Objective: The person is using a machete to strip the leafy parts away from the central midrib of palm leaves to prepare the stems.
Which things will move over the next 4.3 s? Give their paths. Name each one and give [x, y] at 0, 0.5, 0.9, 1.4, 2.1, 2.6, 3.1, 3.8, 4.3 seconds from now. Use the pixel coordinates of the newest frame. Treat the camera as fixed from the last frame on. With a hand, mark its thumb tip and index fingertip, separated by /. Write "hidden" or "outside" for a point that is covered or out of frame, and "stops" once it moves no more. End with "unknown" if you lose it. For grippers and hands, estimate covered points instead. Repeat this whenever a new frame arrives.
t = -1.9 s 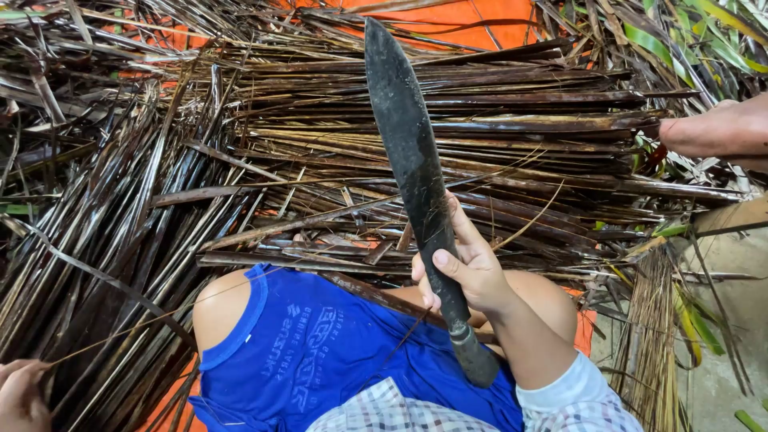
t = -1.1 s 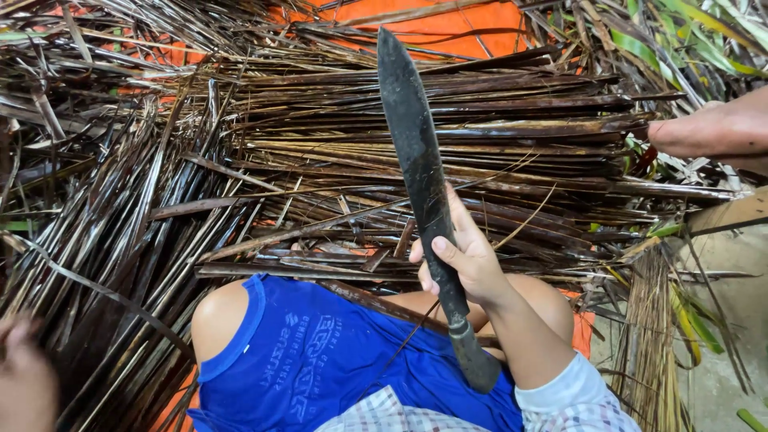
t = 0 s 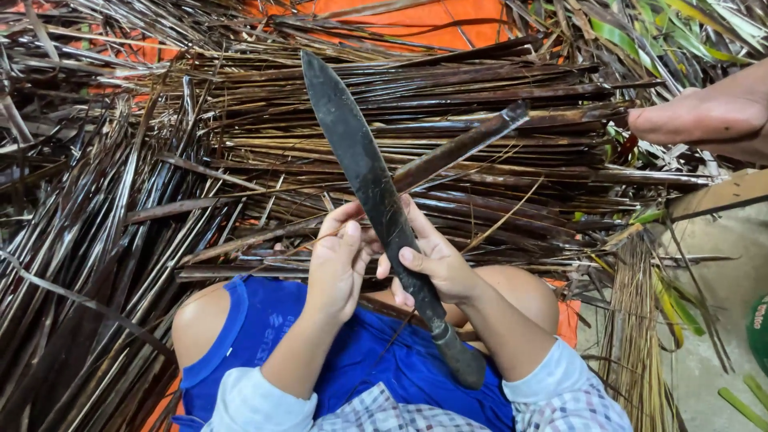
dark machete: [388, 221] [381, 229] [375, 230] [377, 229] [423, 201] [399, 218] [356, 249] [439, 196] [400, 223]
brown palm leaf with thin midrib: [360, 209] [350, 218] [344, 219] [345, 224] [290, 246] [298, 232] [319, 242] [297, 243] [330, 231]
left hand: [357, 223]/[362, 208] [352, 230]/[360, 229] [345, 232]/[359, 230] [345, 235]/[354, 234] [273, 256]/[286, 251] [294, 243]/[298, 238] [325, 248]/[331, 254] [289, 248]/[293, 244] [321, 240]/[328, 236]
right hand: [399, 255]/[402, 192] [395, 266]/[397, 198] [392, 271]/[396, 200] [395, 269]/[382, 218] [426, 223]/[418, 202] [407, 246]/[399, 225] [377, 282]/[358, 231] [440, 211]/[433, 188] [410, 263]/[412, 192]

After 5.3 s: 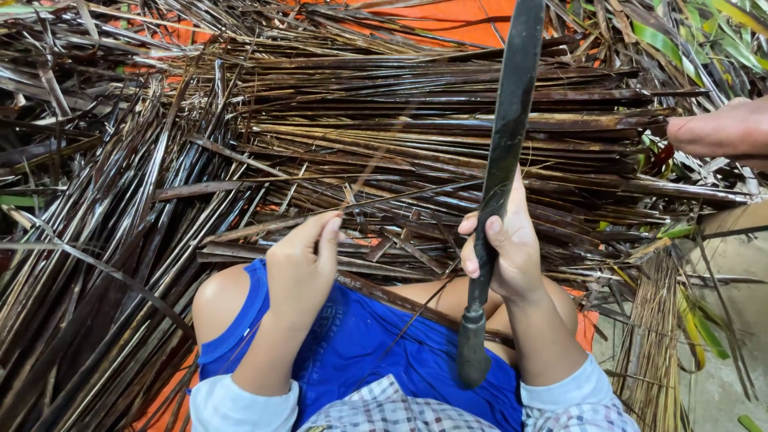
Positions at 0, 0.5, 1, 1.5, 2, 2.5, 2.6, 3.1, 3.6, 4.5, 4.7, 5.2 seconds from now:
dark machete: [497, 186] [392, 230] [401, 226] [412, 218] [421, 215] [483, 189] [492, 184] [388, 234] [386, 237] [441, 202] [461, 191] [460, 202]
brown palm leaf with thin midrib: [342, 210] [368, 240] [375, 237] [375, 239] [346, 251] [300, 252] [304, 245] [367, 244] [368, 248] [355, 260] [348, 266] [275, 257]
left hand: [336, 220]/[343, 214] [373, 242]/[384, 247] [375, 238]/[383, 240] [368, 242]/[377, 237] [340, 258]/[347, 253] [279, 269]/[290, 257] [292, 261]/[298, 249] [365, 251]/[368, 242] [365, 255]/[368, 252] [338, 273]/[349, 261] [330, 279]/[340, 264] [258, 272]/[267, 257]
right hand: [487, 217]/[514, 160] [411, 278]/[421, 199] [418, 274]/[422, 201] [426, 267]/[429, 195] [431, 259]/[437, 190] [483, 220]/[503, 159] [490, 220]/[511, 157] [412, 290]/[418, 207] [412, 288]/[411, 212] [458, 259]/[462, 191] [472, 250]/[483, 183] [455, 219]/[484, 161]

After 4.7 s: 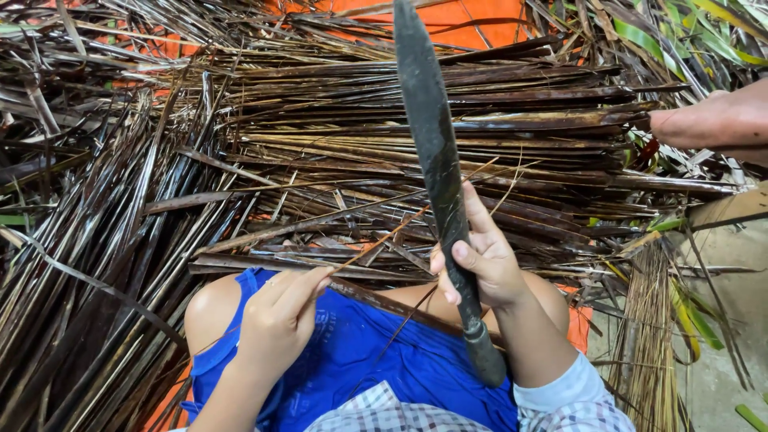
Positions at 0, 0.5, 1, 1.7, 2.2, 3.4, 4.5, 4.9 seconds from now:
dark machete: [445, 192] [445, 203] [400, 289] [408, 285] [408, 285] [405, 281] [395, 284] [394, 289]
brown palm leaf with thin midrib: [336, 270] [264, 265] [200, 270] [474, 277] [654, 426] hidden hidden hidden
flat brown leaf strip: [386, 305] [386, 305] [386, 305] [386, 305] [386, 305] [386, 305] [440, 273] [436, 242]
left hand: [319, 284]/[328, 269] [247, 280]/[256, 265] [245, 271]/[264, 260] [384, 261]/[398, 252] [284, 214]/[304, 211] [397, 282]/[416, 265] [394, 269]/[405, 255] [376, 248]/[385, 236]
right hand: [458, 250]/[467, 184] [440, 220]/[468, 161] [386, 248]/[422, 223] [538, 312]/[526, 297] outside outside/[684, 427] [545, 251]/[537, 244] [472, 161]/[463, 153]

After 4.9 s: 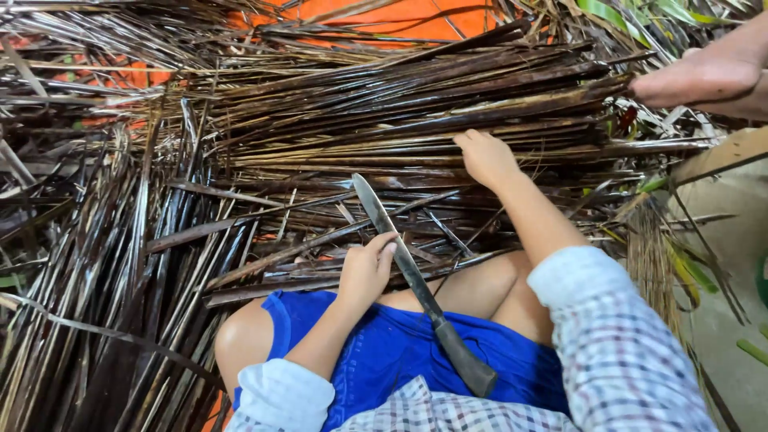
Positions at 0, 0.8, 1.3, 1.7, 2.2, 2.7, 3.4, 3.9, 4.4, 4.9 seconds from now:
dark machete: [419, 286] [417, 283] [415, 285] [419, 282] [419, 282] [420, 289] [421, 241] [403, 246] [405, 246] [396, 252]
long brown palm leaf: hidden hidden hidden [494, 185] [461, 149] [369, 143] [294, 147] [428, 145] [435, 149] [426, 160]
left hand: [392, 248]/[399, 236] [399, 246]/[406, 229] [396, 232]/[405, 224] [363, 191]/[353, 203] [446, 234]/[454, 208] [377, 193]/[380, 178] [299, 169]/[319, 173] [359, 186]/[365, 174] [349, 235]/[356, 227] [375, 220]/[384, 215]
right hand: [466, 150]/[457, 143] [467, 136]/[463, 130] [510, 176]/[510, 163] [509, 174]/[515, 167] [463, 119]/[453, 107] [391, 231]/[394, 235] [417, 221]/[411, 208] [408, 254]/[404, 193] [412, 258]/[407, 197] [415, 274]/[401, 211]

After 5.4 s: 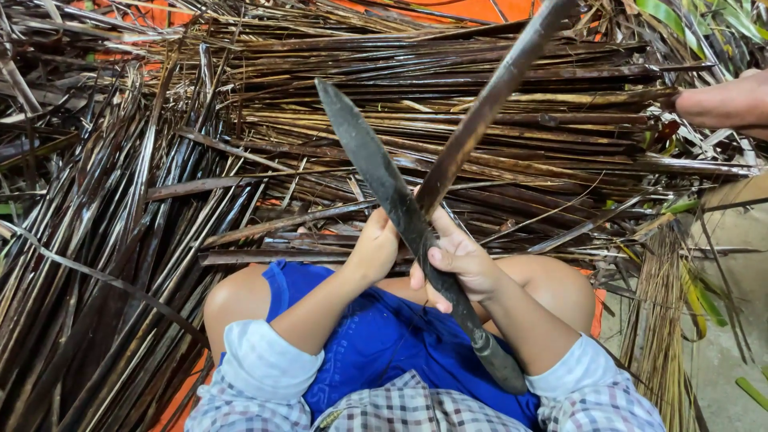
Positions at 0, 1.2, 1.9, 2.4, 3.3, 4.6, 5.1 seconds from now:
dark machete: [416, 236] [429, 230] [424, 235] [431, 234] [456, 218] [509, 194] [531, 153]
long brown palm leaf: [460, 146] [488, 146] [439, 135] [462, 130] [408, 185] [252, 209] [316, 213]
left hand: [406, 207]/[417, 206] [422, 250]/[414, 155] [410, 215]/[411, 215] [401, 207]/[403, 218] [275, 272]/[280, 267] unknown
right hand: [429, 257]/[420, 194] [433, 241]/[436, 176] [423, 238]/[429, 177] [426, 231]/[431, 176] [446, 183]/[453, 147] [520, 148]/[536, 124] [528, 150]/[575, 122]

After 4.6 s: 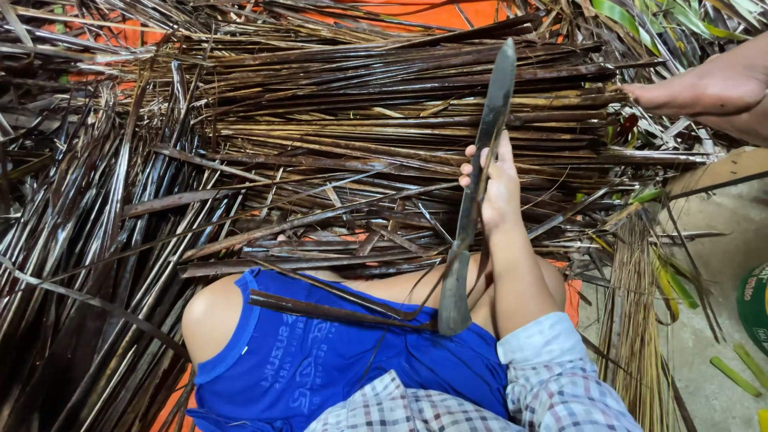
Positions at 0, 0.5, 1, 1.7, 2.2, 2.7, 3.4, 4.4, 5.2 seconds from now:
dark machete: [474, 192] [485, 152] [374, 212] [363, 214] [360, 214] [350, 223] [383, 196] [391, 192] [378, 206]
long brown palm leaf: [228, 220] [287, 220] [382, 199] [390, 195] [383, 193] [372, 197] [364, 207] [408, 181] [401, 195]
right hand: [484, 148]/[499, 125] [485, 149]/[530, 121] [397, 260]/[411, 176] [391, 261]/[385, 189] [385, 259]/[377, 190] [375, 262]/[368, 193] [393, 229]/[391, 170] [402, 235]/[404, 171] [397, 249]/[396, 184]

